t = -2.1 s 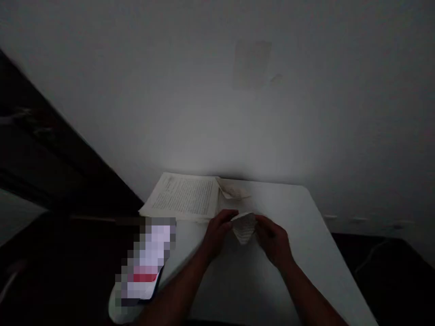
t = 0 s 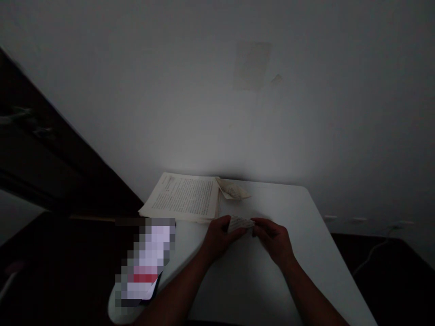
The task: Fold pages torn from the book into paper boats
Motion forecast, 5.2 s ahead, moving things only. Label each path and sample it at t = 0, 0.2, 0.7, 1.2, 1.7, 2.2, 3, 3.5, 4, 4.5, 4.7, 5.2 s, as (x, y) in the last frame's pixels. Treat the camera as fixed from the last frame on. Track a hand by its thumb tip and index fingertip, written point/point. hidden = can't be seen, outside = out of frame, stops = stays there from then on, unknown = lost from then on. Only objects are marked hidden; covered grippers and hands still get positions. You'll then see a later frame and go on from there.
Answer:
folded printed book page: (241, 224) (239, 225) (240, 227) (240, 228) (240, 229) (238, 230) (238, 232) (241, 235) (242, 237) (243, 234) (243, 234) (245, 231)
left hand: (245, 230)/(242, 228) (245, 230)/(238, 230) (245, 231)/(233, 236) (245, 232)/(233, 236) (245, 233)/(238, 235) (245, 230)/(243, 231) (242, 228)/(241, 231) (241, 224)/(241, 233) (238, 222)/(239, 233) (238, 221)/(239, 231) (239, 221)/(241, 230) (240, 222)/(238, 234)
right hand: (254, 229)/(251, 221) (253, 228)/(250, 223) (252, 227)/(249, 225) (252, 225)/(248, 226) (252, 227)/(250, 230) (249, 231)/(246, 234) (248, 233)/(244, 236) (249, 231)/(247, 235) (251, 228)/(250, 232) (254, 225)/(253, 229) (255, 225)/(252, 228) (257, 223)/(255, 226)

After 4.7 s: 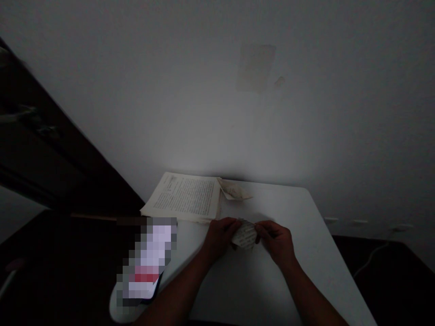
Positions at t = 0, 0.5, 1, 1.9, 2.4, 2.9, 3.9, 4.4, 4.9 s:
folded printed book page: (245, 235) (247, 232) (247, 230) (244, 228) (241, 231) (242, 233) (243, 235) (246, 228) (248, 227)
left hand: (241, 222)/(242, 231) (241, 222)/(239, 235) (240, 223)/(242, 230) (241, 225)/(238, 233) (246, 233)/(241, 233) (244, 228)/(245, 235) (240, 222)/(242, 231) stops
right hand: (256, 226)/(254, 229) (258, 224)/(256, 227) (259, 223)/(258, 222) (254, 227)/(251, 224) (250, 233)/(248, 235) (248, 236)/(248, 238) (251, 232)/(251, 233) (256, 226)/(255, 227) (260, 224)/(259, 225)

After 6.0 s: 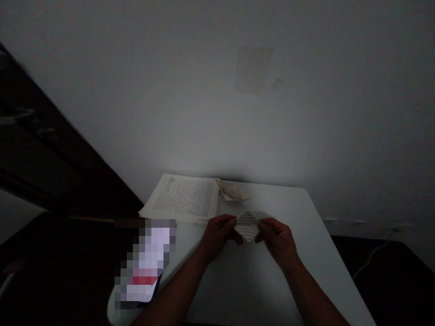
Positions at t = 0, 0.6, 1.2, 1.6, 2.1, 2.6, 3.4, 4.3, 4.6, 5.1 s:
folded printed book page: (247, 227) (245, 221) (246, 227) (244, 238) (244, 239) (246, 234) (244, 224) (244, 227) (242, 236) (243, 243)
left hand: (236, 221)/(239, 222) (234, 219)/(235, 222) (242, 224)/(241, 230) (245, 227)/(240, 241) (243, 227)/(241, 242) (245, 226)/(243, 241) (237, 220)/(240, 224) (238, 224)/(234, 212) (240, 224)/(242, 226) (242, 228)/(242, 235)
right hand: (259, 226)/(257, 224) (256, 224)/(255, 224) (254, 224)/(250, 226) (247, 232)/(245, 236) (247, 232)/(248, 238) (250, 229)/(246, 230) (250, 229)/(247, 223) (250, 229)/(251, 234) (247, 233)/(243, 231) (247, 232)/(243, 235)

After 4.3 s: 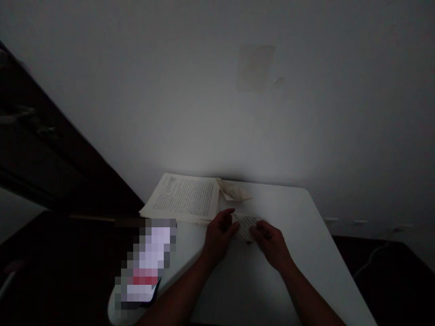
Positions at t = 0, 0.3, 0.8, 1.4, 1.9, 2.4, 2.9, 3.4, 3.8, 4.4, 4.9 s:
folded printed book page: (245, 227) (243, 236) (244, 243) (246, 243) (245, 234) (244, 226) (244, 222) (244, 221) (245, 222) (244, 225) (244, 226)
left hand: (239, 224)/(235, 212) (241, 224)/(243, 226) (243, 228)/(242, 235) (239, 225)/(239, 231) (230, 217)/(230, 223) (222, 214)/(223, 218) (217, 211)/(219, 215) (215, 211)/(216, 217) (218, 211)/(217, 217) (220, 216)/(219, 219) (220, 219)/(223, 217)
right hand: (251, 229)/(252, 234) (248, 233)/(244, 232) (248, 233)/(244, 235) (251, 229)/(248, 232) (260, 223)/(256, 223) (268, 219)/(263, 219) (271, 217)/(268, 218) (272, 217)/(269, 221) (273, 217)/(271, 220) (266, 222)/(267, 226) (266, 224)/(265, 219)

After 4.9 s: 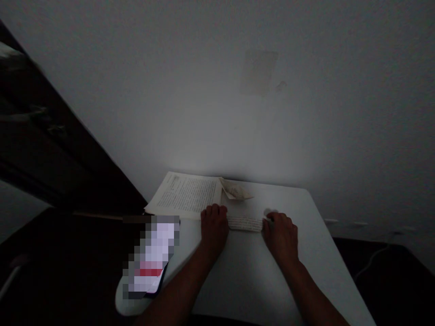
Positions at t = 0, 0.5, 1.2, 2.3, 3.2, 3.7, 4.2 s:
left hand: (223, 216)/(226, 215) (231, 227)/(235, 225) (238, 227)/(243, 226) (249, 225)/(250, 224) (251, 224)/(250, 225) (249, 221)/(247, 221) (246, 220)/(244, 220)
right hand: (267, 221)/(267, 217) (267, 228)/(260, 223) (262, 228)/(259, 228) (253, 225)/(248, 225) (254, 225)/(252, 223) (257, 222)/(252, 220) (259, 222)/(254, 219)

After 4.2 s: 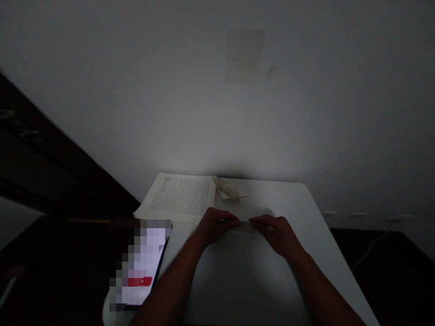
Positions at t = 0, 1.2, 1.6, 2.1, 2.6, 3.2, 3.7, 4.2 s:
folded printed book page: (245, 226) (247, 223) (252, 222) (251, 214) (249, 216) (249, 217) (249, 215) (253, 208)
left hand: (240, 223)/(238, 223) (241, 229)/(239, 220) (241, 220)/(248, 225) (243, 224)/(244, 211) (245, 231)/(242, 212) (244, 225)/(239, 213) (248, 233)/(241, 214) (242, 224)/(249, 222)
right hand: (254, 225)/(248, 222) (251, 228)/(254, 220) (252, 225)/(256, 220) (254, 218)/(266, 197) (250, 229)/(267, 195) (250, 231)/(266, 194) (250, 228)/(266, 194) (252, 220)/(270, 195)

